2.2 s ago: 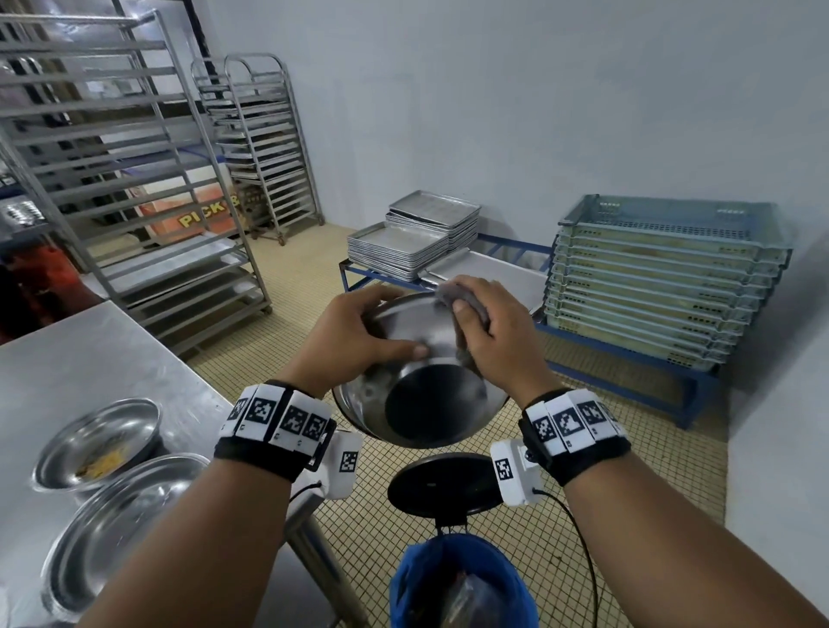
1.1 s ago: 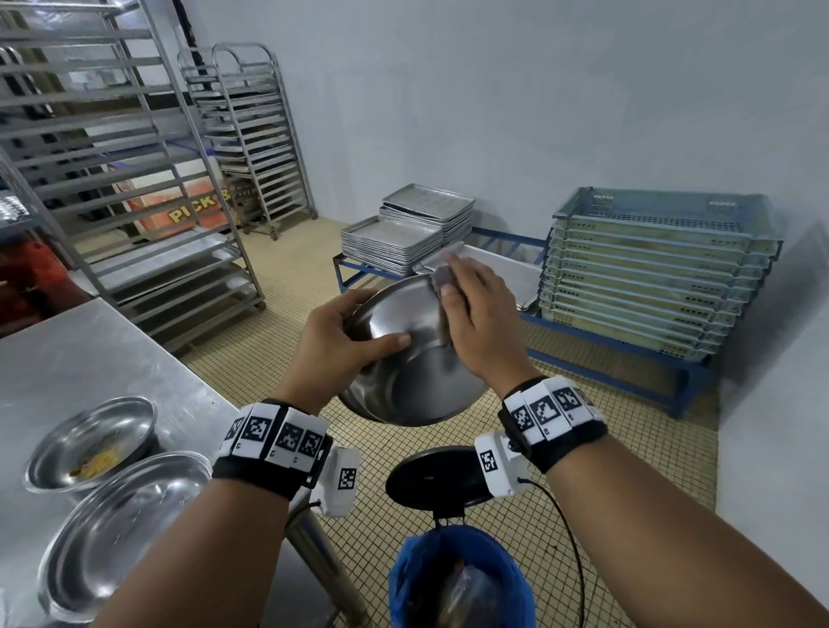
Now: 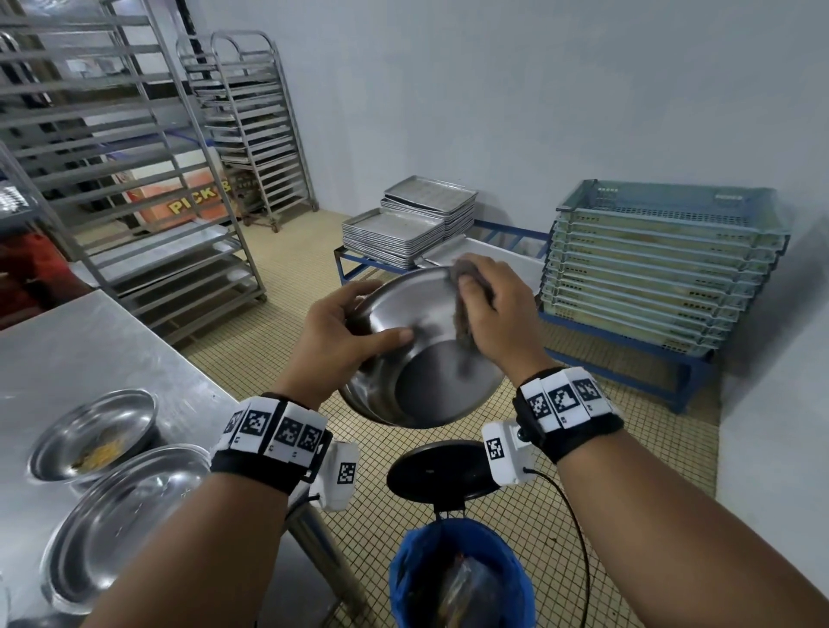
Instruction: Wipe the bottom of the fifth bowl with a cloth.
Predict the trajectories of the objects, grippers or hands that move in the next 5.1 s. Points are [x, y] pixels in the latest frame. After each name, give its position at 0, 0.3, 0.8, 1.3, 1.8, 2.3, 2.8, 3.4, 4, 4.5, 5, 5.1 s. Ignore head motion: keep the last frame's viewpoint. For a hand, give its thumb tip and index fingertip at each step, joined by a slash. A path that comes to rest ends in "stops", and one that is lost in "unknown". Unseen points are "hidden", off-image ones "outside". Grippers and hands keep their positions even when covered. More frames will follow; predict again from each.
steel bowl with round sticker: [422, 350] [420, 338] [419, 351] [420, 350] [417, 339] [422, 369] [415, 352] [416, 354] [407, 363] [422, 363] [421, 370] [415, 366]
gray cloth: [465, 282] [489, 282] [477, 292] [456, 284] [477, 283] [442, 290] [474, 298] [472, 293] [469, 300] [447, 290] [449, 300] [472, 296]
left hand: [408, 337]/[390, 289] [395, 326]/[372, 285] [416, 335]/[399, 287] [418, 338]/[405, 291] [392, 326]/[372, 283] [421, 348]/[415, 293] [414, 345]/[388, 291] [396, 340]/[380, 291] [401, 346]/[382, 298] [408, 348]/[388, 303] [427, 357]/[411, 310] [412, 348]/[393, 306]
right hand: [467, 275]/[454, 264] [491, 272]/[478, 269] [478, 280]/[464, 272] [457, 281]/[447, 265] [481, 270]/[467, 260] [443, 291]/[429, 275] [479, 285]/[467, 273] [472, 284]/[461, 268] [467, 295]/[460, 283] [447, 288]/[440, 272] [446, 295]/[437, 279] [470, 291]/[458, 280]

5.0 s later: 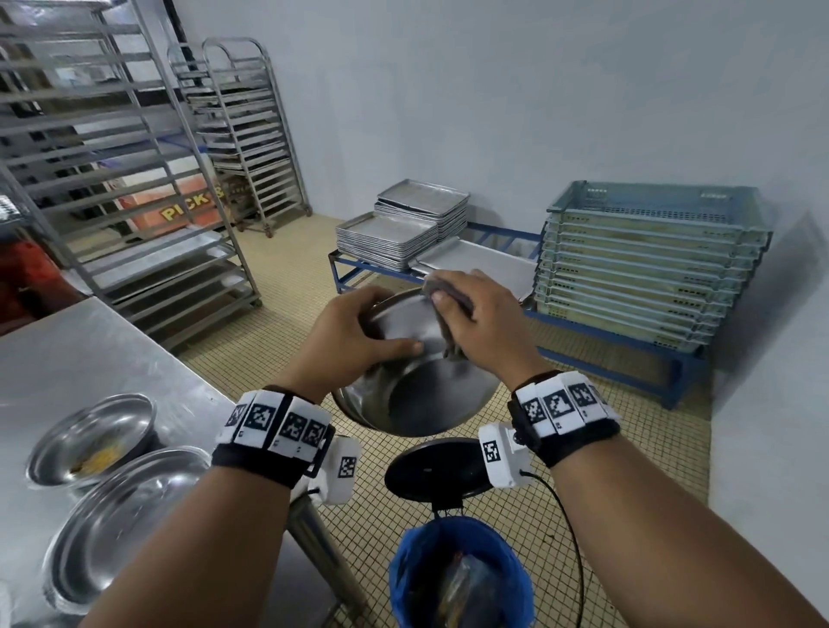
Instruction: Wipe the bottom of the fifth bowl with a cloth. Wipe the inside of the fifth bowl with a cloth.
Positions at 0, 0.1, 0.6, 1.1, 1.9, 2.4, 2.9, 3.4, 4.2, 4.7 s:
steel bowl with round sticker: [416, 365] [410, 361] [411, 323] [408, 321] [426, 379] [427, 396] [432, 397] [398, 371] [449, 372] [427, 362]
gray cloth: [442, 297] [463, 293] [459, 286] [427, 330] [417, 359] [411, 376] [426, 364] [398, 416] [400, 331] [371, 359]
left hand: [421, 352]/[405, 307] [406, 343]/[387, 304] [370, 299]/[339, 281] [343, 330]/[351, 320] [358, 360]/[354, 333] [365, 380]/[368, 354] [367, 383]/[369, 360] [338, 358]/[341, 338] [373, 349]/[382, 329] [355, 342]/[366, 325]
right hand: [439, 292]/[429, 277] [462, 288]/[450, 277] [458, 279]/[457, 262] [423, 326]/[413, 313] [418, 369]/[424, 347] [414, 404]/[420, 362] [423, 393]/[437, 352] [407, 444]/[403, 404] [391, 356]/[412, 313] [375, 387]/[375, 340]

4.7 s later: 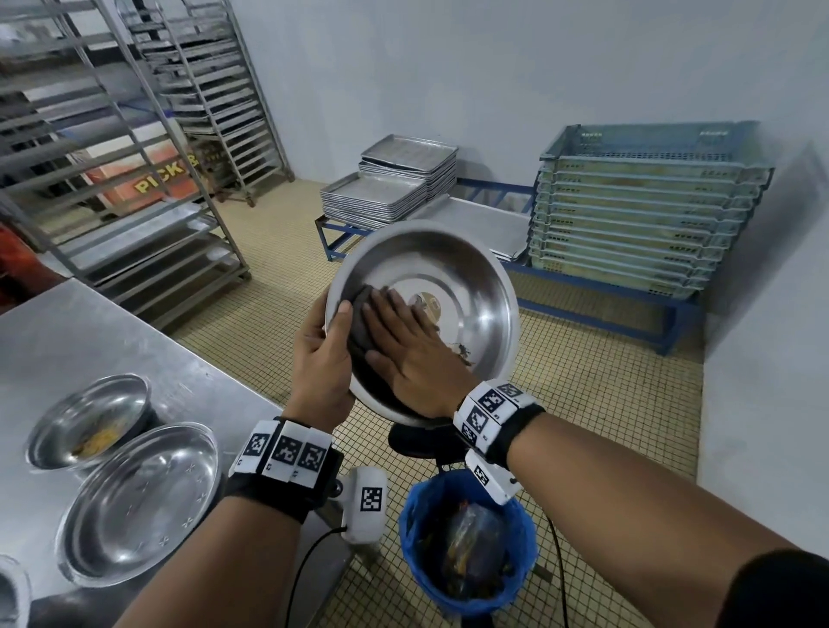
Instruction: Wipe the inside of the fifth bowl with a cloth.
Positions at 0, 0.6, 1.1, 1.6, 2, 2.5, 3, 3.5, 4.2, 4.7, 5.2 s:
steel bowl with round sticker: [422, 322] [390, 306] [386, 302] [418, 321] [427, 335] [420, 347] [412, 335] [406, 337] [417, 331] [415, 309] [423, 290]
gray cloth: [364, 322] [392, 350] [417, 324] [424, 276] [432, 233] [426, 249] [449, 257] [444, 257] [451, 249] [470, 233] [481, 204]
left hand: [346, 306]/[356, 287] [321, 296]/[328, 278] [318, 292]/[322, 272] [347, 305]/[353, 282] [357, 308]/[369, 286] [368, 314]/[379, 289] [345, 316]/[349, 298] [358, 269]/[372, 253] [347, 281]/[357, 261] [347, 247]/[359, 222] [348, 242]/[359, 215]
right hand: [370, 351]/[367, 303] [388, 380]/[397, 335] [403, 353]/[427, 308] [405, 314]/[434, 269] [423, 265]/[448, 216] [428, 263]/[435, 221] [450, 253]/[456, 234] [454, 248]/[452, 224] [446, 240]/[450, 216] [459, 217]/[458, 192] [478, 192]/[478, 179]

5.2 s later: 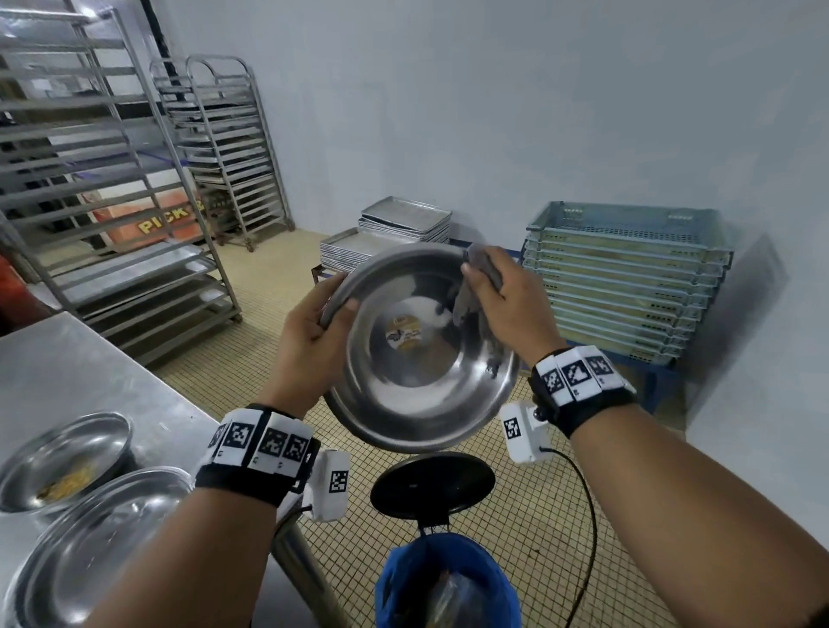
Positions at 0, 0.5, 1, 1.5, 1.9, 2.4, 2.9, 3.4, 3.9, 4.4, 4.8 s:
steel bowl with round sticker: [420, 347] [425, 359] [414, 347] [411, 371] [418, 375] [422, 379] [421, 364] [416, 360] [424, 345] [422, 328] [425, 336]
gray cloth: [474, 273] [448, 271] [471, 284] [440, 294] [443, 290] [450, 303] [473, 302] [455, 290] [463, 269] [497, 278] [494, 274]
left hand: [356, 300]/[368, 277] [370, 306]/[382, 283] [345, 308]/[353, 287] [374, 303]/[384, 286] [378, 311]/[385, 299] [371, 322]/[378, 304] [361, 313]/[366, 297] [367, 305]/[376, 289] [368, 301]/[375, 284] [352, 296]/[359, 283] [361, 295]/[367, 284]
right hand: [472, 263]/[473, 251] [443, 265]/[441, 247] [466, 274]/[467, 265] [431, 285]/[428, 270] [438, 283]/[442, 270] [443, 294]/[445, 278] [462, 291]/[462, 274] [445, 276]/[445, 261] [458, 258]/[458, 241] [489, 266]/[491, 259] [483, 270]/[488, 246]

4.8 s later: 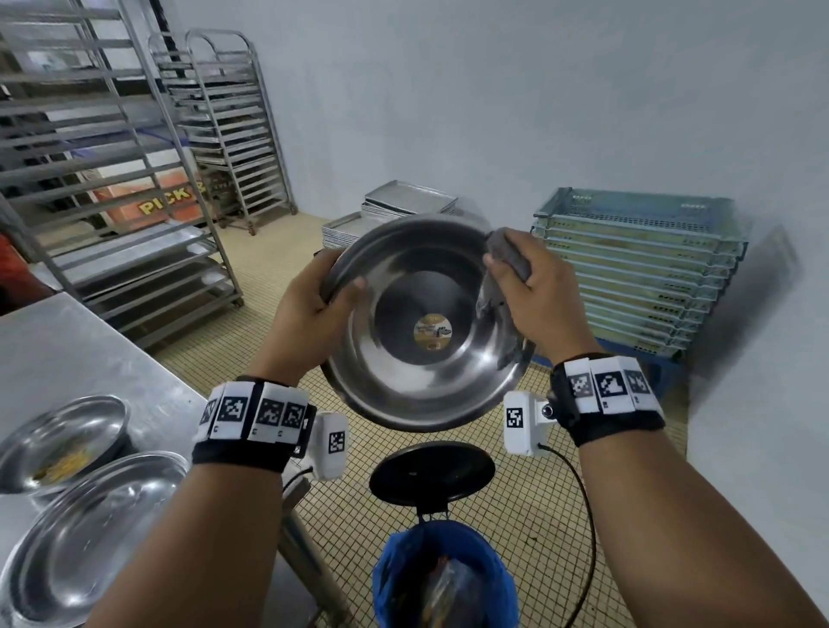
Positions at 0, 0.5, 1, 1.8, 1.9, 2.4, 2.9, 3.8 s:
steel bowl with round sticker: [427, 324] [426, 327] [433, 334] [426, 330] [421, 321] [431, 329] [425, 338] [366, 322]
gray cloth: [501, 260] [503, 268] [496, 264] [507, 275] [513, 278] [504, 273] [499, 271] [455, 329]
left hand: [360, 279]/[366, 269] [361, 269]/[372, 250] [364, 282]/[373, 263] [358, 274]/[363, 254] [349, 272]/[354, 253] [356, 281]/[365, 259] [365, 277]/[377, 268] [278, 330]/[264, 306]
right hand: [490, 255]/[496, 230] [493, 259]/[494, 246] [491, 254]/[495, 235] [498, 270]/[496, 253] [501, 273]/[499, 258] [497, 263]/[499, 253] [485, 271]/[490, 247] [452, 312]/[451, 303]

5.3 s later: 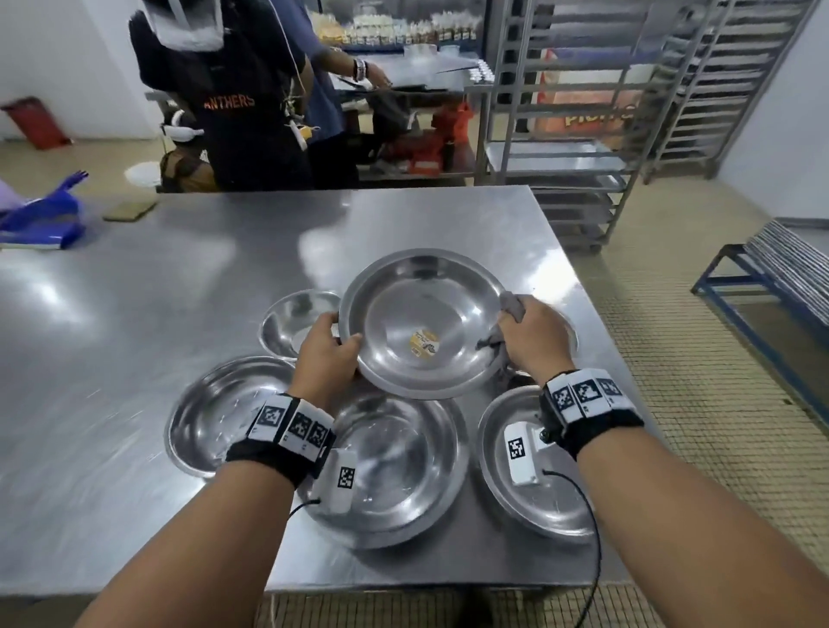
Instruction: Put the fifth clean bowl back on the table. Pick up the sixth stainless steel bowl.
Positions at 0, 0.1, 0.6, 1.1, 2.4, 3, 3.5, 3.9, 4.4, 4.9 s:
gray cloth: [510, 308] [503, 302] [480, 299] [468, 298] [585, 321] [756, 398] outside outside outside outside
small steel bowl with food scraps: [565, 337] [565, 337] [565, 337] [565, 337] [537, 326] [652, 370] outside outside outside outside
left hand: [360, 332]/[354, 317] [364, 329]/[354, 315] [367, 332]/[361, 326] [358, 331]/[350, 322] [487, 329]/[486, 324] [592, 357]/[601, 316] [818, 535]/outside outside outside outside
right hand: [509, 308]/[506, 308] [501, 304]/[499, 303] [479, 298]/[480, 300] [469, 296]/[470, 308] [583, 322]/[575, 328] [748, 388]/[738, 391] outside outside outside outside

